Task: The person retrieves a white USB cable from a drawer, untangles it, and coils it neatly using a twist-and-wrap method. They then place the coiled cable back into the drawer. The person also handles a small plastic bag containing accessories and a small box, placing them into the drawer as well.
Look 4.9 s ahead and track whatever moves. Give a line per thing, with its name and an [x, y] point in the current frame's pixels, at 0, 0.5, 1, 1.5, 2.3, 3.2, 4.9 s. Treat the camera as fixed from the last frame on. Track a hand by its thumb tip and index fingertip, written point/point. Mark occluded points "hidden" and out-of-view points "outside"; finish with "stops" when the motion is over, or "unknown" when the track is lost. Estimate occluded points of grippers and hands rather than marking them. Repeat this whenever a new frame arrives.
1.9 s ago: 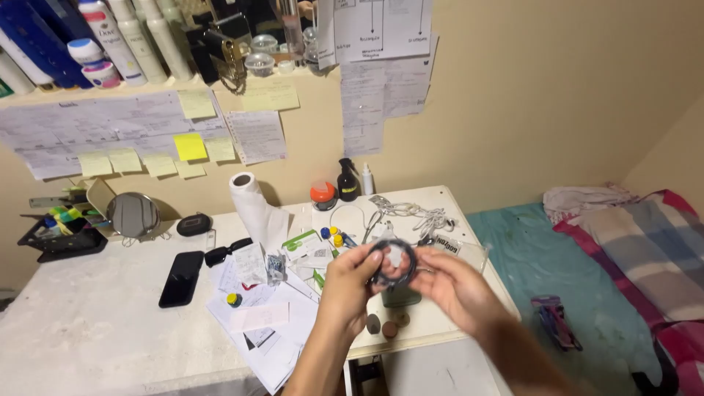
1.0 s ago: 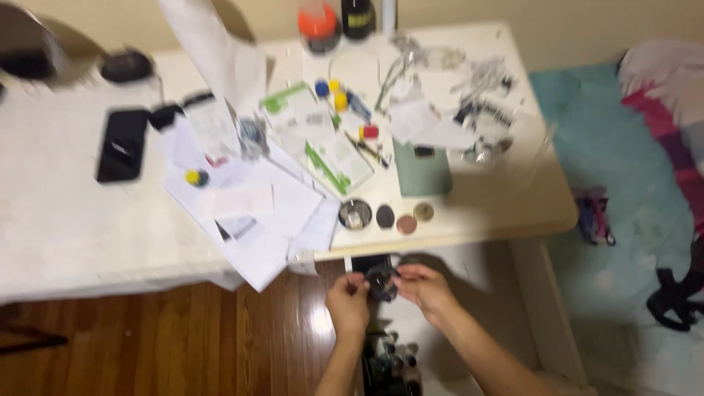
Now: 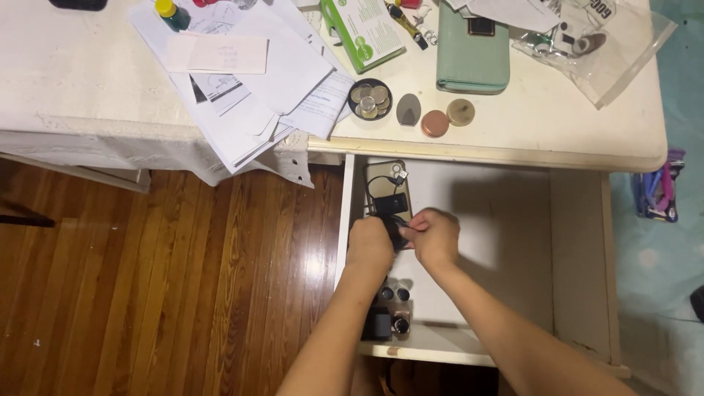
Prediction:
left hand: [376, 246]/[380, 240] [372, 231]/[376, 225] [395, 228]/[369, 234] [416, 193]/[420, 179] outside unknown
right hand: [402, 233]/[407, 226] [401, 239]/[407, 237] [390, 226]/[397, 223] [490, 190]/[492, 191] outside unknown

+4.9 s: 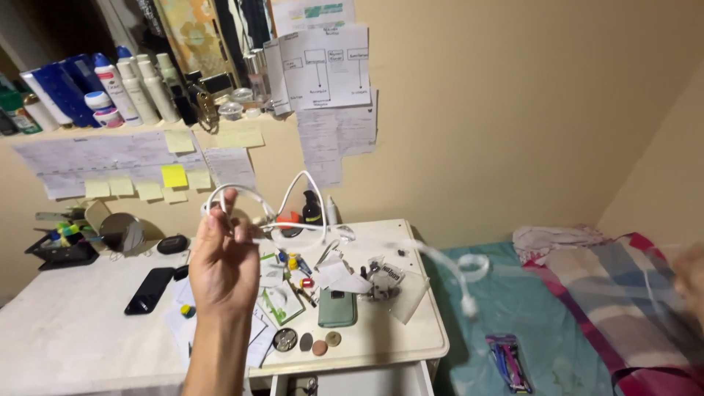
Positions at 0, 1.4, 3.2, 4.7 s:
white USB cable: [288, 222] [233, 342] [185, 332] [14, 314]
left hand: [213, 216]/[221, 221] [116, 244]/[146, 265] outside outside

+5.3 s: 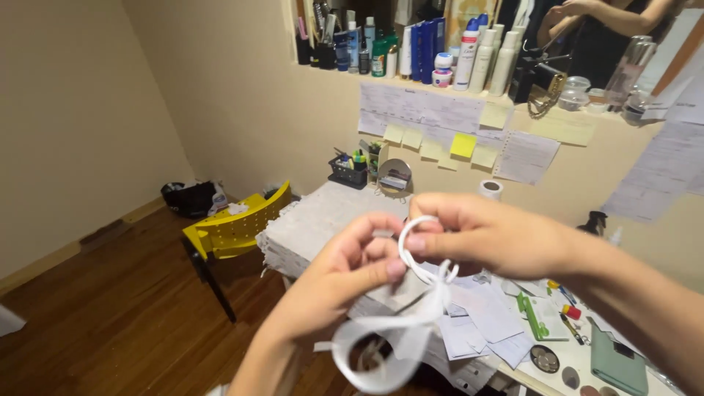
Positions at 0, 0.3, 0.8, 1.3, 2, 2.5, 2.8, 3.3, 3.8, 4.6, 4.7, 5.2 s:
white USB cable: [418, 291] [366, 275] [449, 257] [382, 216] [498, 186] outside [669, 198] [647, 269] [585, 225] [590, 281] [563, 252] [537, 254]
left hand: [404, 264]/[413, 239] [330, 283]/[345, 284] [249, 323]/[244, 335] [303, 263]/[293, 281] [516, 140]/[540, 128] [689, 162]/outside [676, 155]/[697, 174] [622, 222]/[628, 235] [579, 200]/[588, 197] [573, 284]/[567, 294] [560, 260]/[554, 275] [555, 227]/[573, 234]
right hand: [408, 243]/[435, 247] [485, 219]/[510, 253] [654, 139]/[653, 159] [509, 200]/[516, 229] [565, 196]/[554, 194] outside outside/[678, 172] [639, 256]/[642, 273] [614, 253]/[595, 247] [605, 262]/[603, 271] [593, 259]/[577, 263] [560, 302]/[565, 325]

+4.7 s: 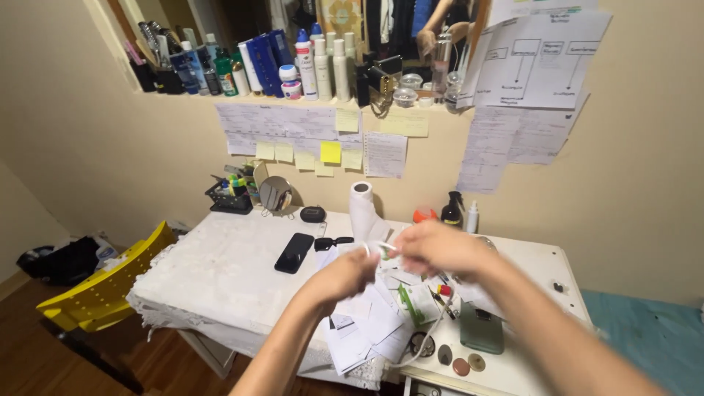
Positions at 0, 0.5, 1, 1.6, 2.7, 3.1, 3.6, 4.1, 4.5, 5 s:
white USB cable: [380, 249] [358, 256] [395, 300] [349, 308] [302, 303] [314, 364] [240, 318] [250, 345] [256, 350] [244, 380]
left hand: [380, 256]/[378, 271] [359, 230]/[374, 233] [404, 303]/[399, 328] [335, 274]/[362, 296] [290, 263]/[313, 273] [319, 365]/outside [228, 296]/[250, 293] [254, 326]/[268, 343] [216, 335]/[251, 340] [266, 376]/outside
right hand: [399, 251]/[392, 256] [392, 294]/[400, 313] [390, 279]/[392, 280] [367, 285]/[360, 300] [316, 342]/[300, 337] [329, 336]/[344, 332] [283, 380]/outside [267, 391]/outside outside outside

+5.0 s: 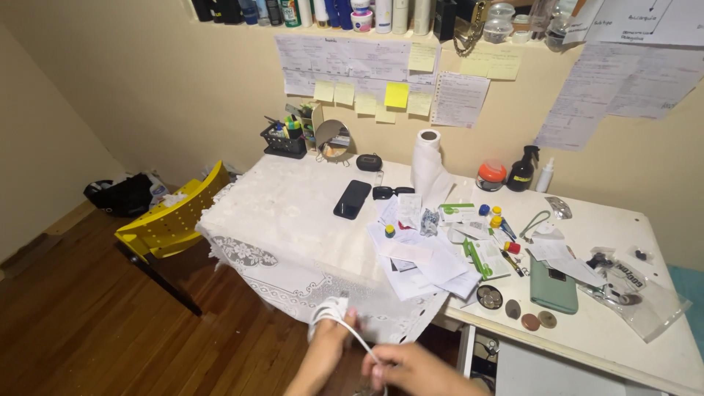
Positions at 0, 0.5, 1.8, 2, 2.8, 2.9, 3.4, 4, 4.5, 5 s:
white USB cable: [333, 314] [323, 326] [268, 313] [315, 274] [470, 243] [480, 217] [582, 192] [578, 187] [624, 217] [637, 222]
left hand: [354, 312]/[360, 333] [315, 301]/[352, 309] [270, 289]/[299, 295] [310, 254]/[318, 249] [470, 214]/[477, 264] [472, 181]/[494, 205] [599, 139]/[677, 179] [628, 177]/[599, 215] [633, 151]/[659, 158] [611, 158]/[639, 163]
right hand: [369, 375]/[367, 378] [407, 380]/[402, 379] [295, 394]/[285, 368] [349, 333]/[358, 356] [491, 261]/[491, 283] [511, 259]/[505, 283] [613, 228]/[629, 256] [618, 243]/[593, 237] [657, 256]/[644, 247] outside

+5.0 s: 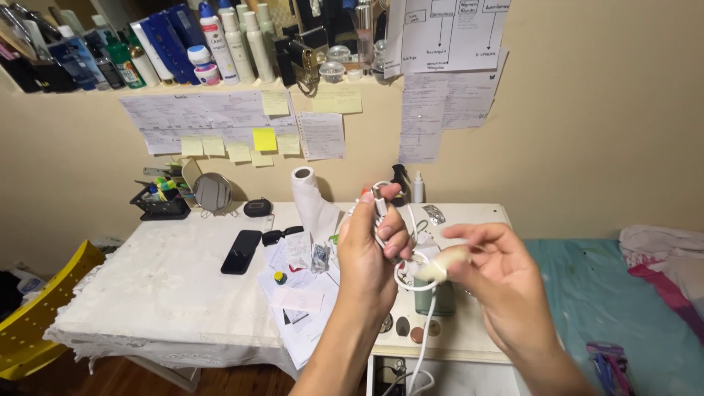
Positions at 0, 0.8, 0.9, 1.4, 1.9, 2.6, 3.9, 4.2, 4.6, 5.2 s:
white USB cable: [401, 244] [384, 242] [385, 244] [359, 232] [367, 252] [376, 256] [413, 280] [392, 276] [346, 279] [354, 267]
left hand: [369, 192]/[397, 190] [351, 201]/[374, 199] [349, 198]/[377, 201] [304, 190]/[345, 199] [406, 279]/[394, 254] [403, 266]/[389, 267] [449, 295]/[408, 312] [412, 318]/[399, 315] [358, 308]/[347, 302] [371, 292]/[381, 273]
right hand: [455, 264]/[470, 248] [411, 284]/[420, 274] [420, 294]/[434, 278] [433, 319]/[444, 303] [435, 316]/[441, 305] [438, 304]/[444, 287] [471, 258]/[474, 282] [572, 277]/[576, 293] [629, 323]/[635, 325] [406, 303]/[389, 291]

